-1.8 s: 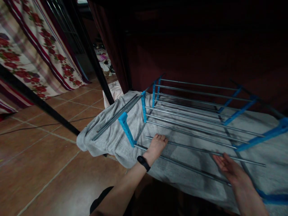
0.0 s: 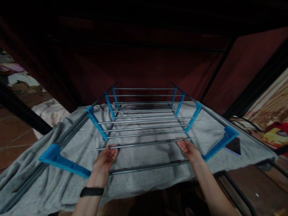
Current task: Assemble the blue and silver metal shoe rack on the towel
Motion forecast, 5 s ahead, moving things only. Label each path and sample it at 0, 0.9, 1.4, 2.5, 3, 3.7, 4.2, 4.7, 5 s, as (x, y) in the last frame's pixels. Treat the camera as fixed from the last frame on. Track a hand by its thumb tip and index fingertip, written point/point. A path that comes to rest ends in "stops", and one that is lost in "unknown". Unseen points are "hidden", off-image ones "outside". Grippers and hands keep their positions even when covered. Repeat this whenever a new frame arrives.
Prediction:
left hand: (109, 148)/(110, 147) (128, 148)/(128, 146) (126, 147)/(126, 146) (115, 145)/(116, 143) (115, 142)/(113, 147) (107, 143)/(111, 142) (105, 142)/(108, 144) (115, 142)/(115, 144) (123, 143)/(122, 143)

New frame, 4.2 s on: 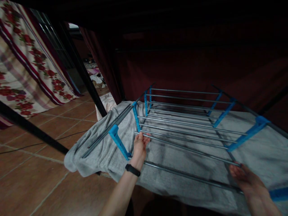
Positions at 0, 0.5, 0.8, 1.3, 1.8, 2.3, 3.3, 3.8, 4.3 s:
silver metal rod: (179, 146) (178, 146) (176, 146) (173, 145) (172, 141) (161, 134) (153, 130) (149, 126) (140, 115)
left hand: (142, 132)/(143, 134) (149, 134)/(148, 136) (156, 138)/(154, 138) (160, 139)/(157, 138) (164, 137)/(161, 133) (165, 134)/(162, 130) (163, 133)/(161, 130) (161, 133)/(159, 127) (159, 130)/(155, 123)

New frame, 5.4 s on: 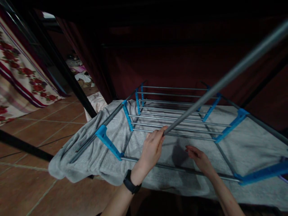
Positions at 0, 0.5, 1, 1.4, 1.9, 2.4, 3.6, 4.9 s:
silver metal rod: (191, 110) (182, 130) (170, 139) (168, 142) (170, 146) (173, 149) (174, 150) (173, 151)
left hand: (163, 139)/(167, 128) (157, 140)/(163, 135) (152, 143)/(160, 138) (149, 144)/(158, 138) (145, 145)/(151, 145) (144, 146)/(150, 146) (151, 149)/(155, 148) (155, 152)/(161, 149)
right hand: (188, 151)/(186, 148) (196, 146)/(194, 143) (208, 143)/(207, 140) (211, 145)/(212, 145) (214, 151)/(216, 149) (219, 156)/(220, 152) (220, 159)/(221, 154) (222, 160)/(221, 153)

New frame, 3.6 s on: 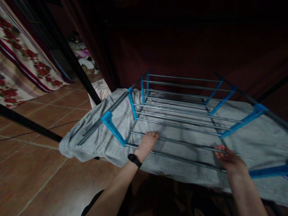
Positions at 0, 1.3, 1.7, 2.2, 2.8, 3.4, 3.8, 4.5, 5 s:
silver metal rod: (176, 142) (176, 142) (176, 141) (174, 140) (178, 138) (176, 135) (176, 135) (171, 133) (170, 132)
left hand: (154, 139)/(158, 138) (158, 142)/(164, 140) (156, 141)/(164, 137) (149, 136)/(155, 135) (140, 132)/(143, 130) (138, 122)/(136, 120) (138, 123)/(137, 121) (146, 126)/(145, 125) (148, 122)/(145, 123)

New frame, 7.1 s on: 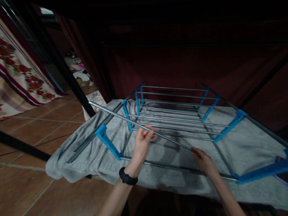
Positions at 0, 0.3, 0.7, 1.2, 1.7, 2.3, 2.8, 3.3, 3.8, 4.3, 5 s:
silver metal rod: (147, 129) (145, 128) (139, 124) (135, 117) (134, 99) (182, 104) (173, 128) (170, 138) (169, 143) (172, 146) (176, 150)
left hand: (155, 131)/(151, 128) (157, 134)/(153, 129) (163, 140)/(159, 133) (161, 139)/(158, 130) (157, 136)/(153, 125) (156, 137)/(159, 127) (150, 140)/(155, 135) (149, 142)/(154, 140) (148, 143)/(154, 141) (146, 145)/(151, 145) (145, 147)/(148, 147)
right hand: (192, 155)/(192, 150) (188, 156)/(187, 151) (182, 156)/(180, 152) (180, 158)/(176, 152) (182, 156)/(178, 152) (185, 155)/(181, 151) (190, 153)/(186, 148) (195, 147)/(194, 143) (204, 146)/(205, 146) (207, 151)/(208, 149) (211, 153)/(212, 151)

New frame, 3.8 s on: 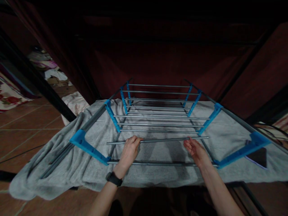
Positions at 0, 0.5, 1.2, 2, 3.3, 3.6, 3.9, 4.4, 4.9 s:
silver metal rod: (158, 140) (161, 144) (165, 146) (165, 146) stops
left hand: (137, 144)/(143, 141) (134, 146)/(140, 145) (133, 148)/(137, 147) (133, 148)/(138, 147) (136, 148)/(140, 147) (138, 149)/(141, 148) (137, 150)/(142, 149) stops
right hand: (190, 140)/(190, 140) (192, 144)/(193, 142) (196, 145)/(197, 143) (196, 148)/(197, 144) (197, 148)/(198, 145) (196, 146)/(197, 145) (196, 147)/(198, 146) stops

